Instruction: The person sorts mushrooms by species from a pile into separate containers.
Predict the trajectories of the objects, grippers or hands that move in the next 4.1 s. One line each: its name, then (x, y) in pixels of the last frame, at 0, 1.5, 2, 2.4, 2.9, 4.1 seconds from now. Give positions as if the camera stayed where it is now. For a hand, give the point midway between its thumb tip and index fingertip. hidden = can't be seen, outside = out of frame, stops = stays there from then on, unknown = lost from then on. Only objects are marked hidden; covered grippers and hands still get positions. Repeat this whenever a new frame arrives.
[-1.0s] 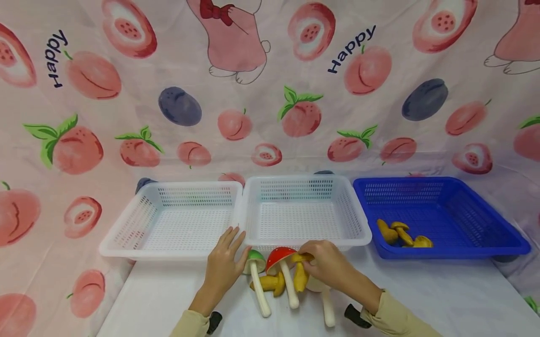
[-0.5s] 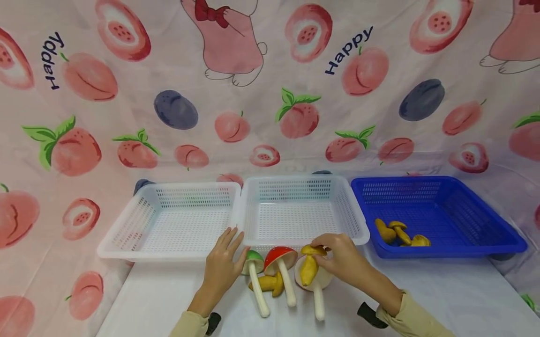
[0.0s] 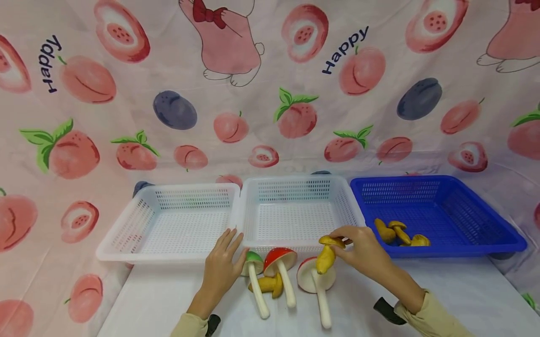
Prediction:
yellow mushroom: (327, 256) (396, 224) (407, 221) (412, 221) (418, 227) (423, 232)
right hand: (331, 243) (407, 215) (419, 213) (423, 215) (430, 223) (432, 224)

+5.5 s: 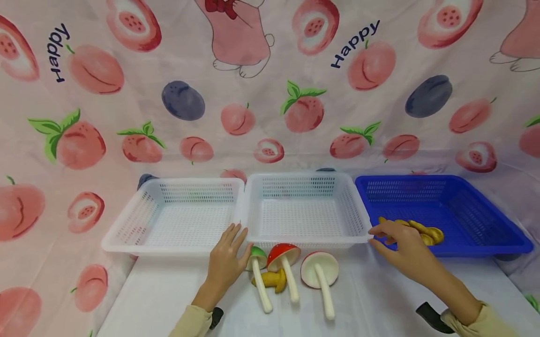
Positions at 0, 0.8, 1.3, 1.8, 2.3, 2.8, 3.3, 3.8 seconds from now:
right hand: (369, 238) (316, 263) (291, 273) (272, 279) (272, 284) (273, 285) (281, 287) (290, 285)

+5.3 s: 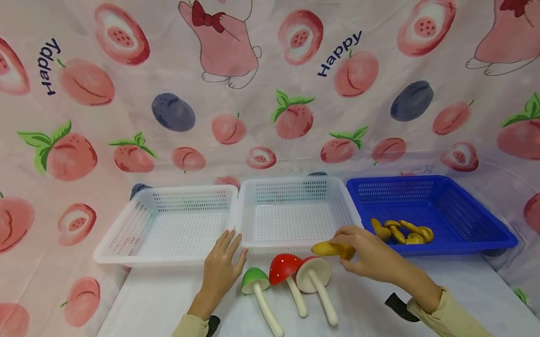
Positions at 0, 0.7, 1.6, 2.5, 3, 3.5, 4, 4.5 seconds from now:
yellow mushroom: (332, 249) (367, 230) (383, 212) (382, 212) (377, 212) (379, 211) (384, 210) (384, 210)
right hand: (336, 253) (368, 233) (384, 216) (385, 215) (382, 213) (384, 211) (376, 213) (371, 219)

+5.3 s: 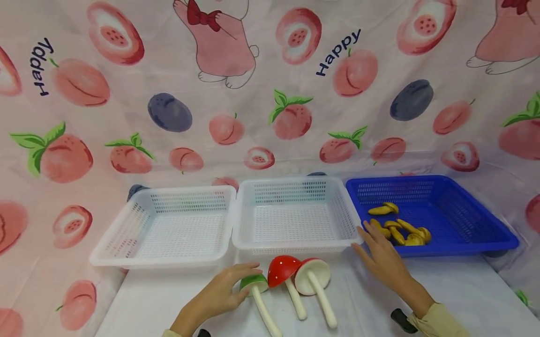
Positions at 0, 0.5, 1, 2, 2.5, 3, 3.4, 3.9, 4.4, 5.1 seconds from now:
green-capped mushroom with white stem: (258, 297) (260, 296) (261, 297) (254, 290) (240, 279) (223, 266) (208, 258) (187, 247) (171, 239) (174, 243)
left hand: (258, 281) (257, 283) (257, 284) (246, 275) (232, 266) (212, 253) (196, 246) (176, 237) (161, 230) (169, 234)

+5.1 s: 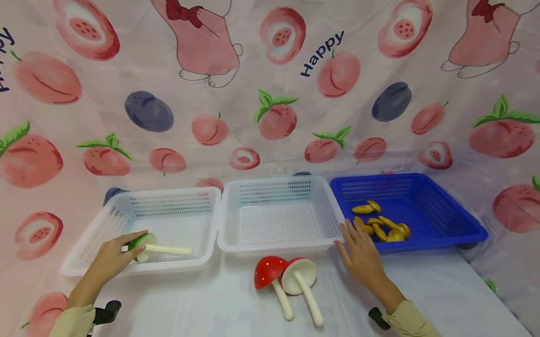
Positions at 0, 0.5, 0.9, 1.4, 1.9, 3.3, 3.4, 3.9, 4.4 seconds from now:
left hand: (150, 238) (153, 245) (158, 242) (173, 236) (196, 242) (255, 269) (259, 271) (274, 271) (275, 275)

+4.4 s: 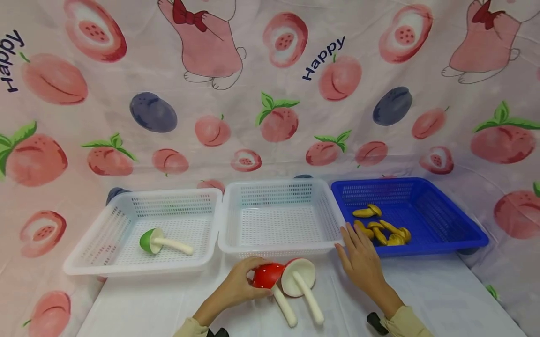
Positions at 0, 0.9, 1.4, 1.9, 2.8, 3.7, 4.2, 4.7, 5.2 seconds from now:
red spotted mushroom with white stem: (273, 286) (267, 277) (265, 266) (261, 254) (258, 234) (259, 226) (259, 227) (261, 232) (259, 237)
left hand: (275, 276) (264, 262) (261, 253) (255, 242) (252, 224) (254, 217) (255, 218) (256, 224) (256, 230)

